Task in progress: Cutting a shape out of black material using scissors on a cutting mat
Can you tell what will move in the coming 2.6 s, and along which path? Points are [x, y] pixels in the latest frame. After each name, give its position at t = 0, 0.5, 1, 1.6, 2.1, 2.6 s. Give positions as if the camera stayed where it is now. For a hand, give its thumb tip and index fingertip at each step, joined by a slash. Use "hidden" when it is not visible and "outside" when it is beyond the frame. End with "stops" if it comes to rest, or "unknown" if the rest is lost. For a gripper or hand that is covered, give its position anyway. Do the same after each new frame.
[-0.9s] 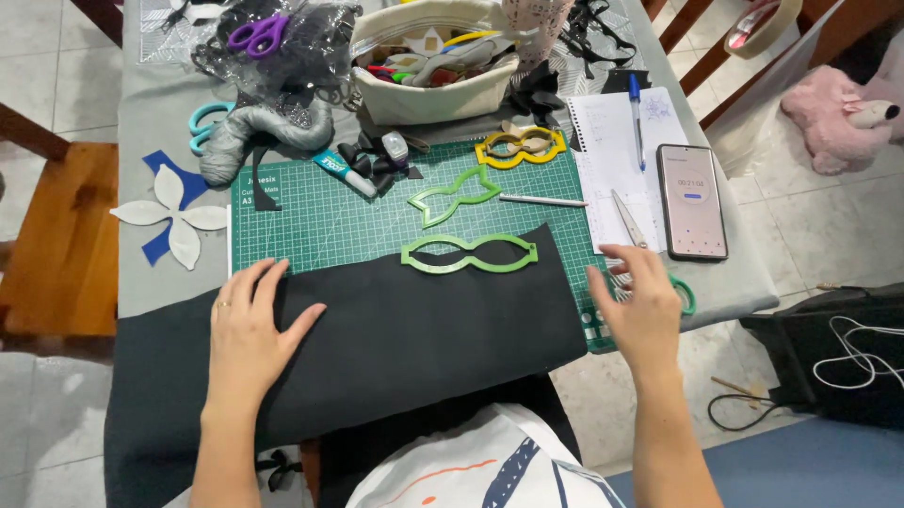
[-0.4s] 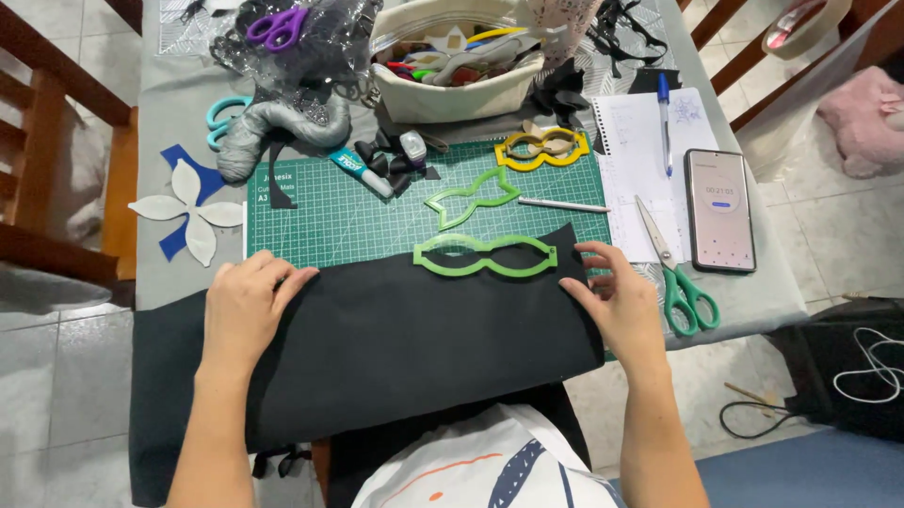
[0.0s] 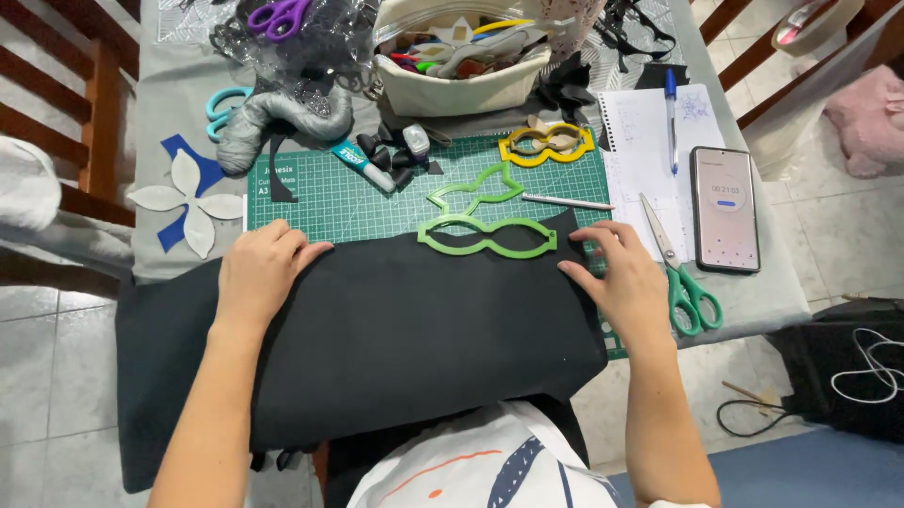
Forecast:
green double-loop bow template: [487, 237] [508, 212] [515, 251] stops
left hand: [326, 247]/[294, 256] [329, 237]/[327, 225] [480, 285]/[459, 228] [475, 272]/[457, 235] stops
right hand: [564, 267]/[574, 238] [572, 206]/[559, 196] [567, 227]/[564, 207] [572, 238]/[570, 219] [575, 243]/[573, 220] [576, 241]/[570, 226]

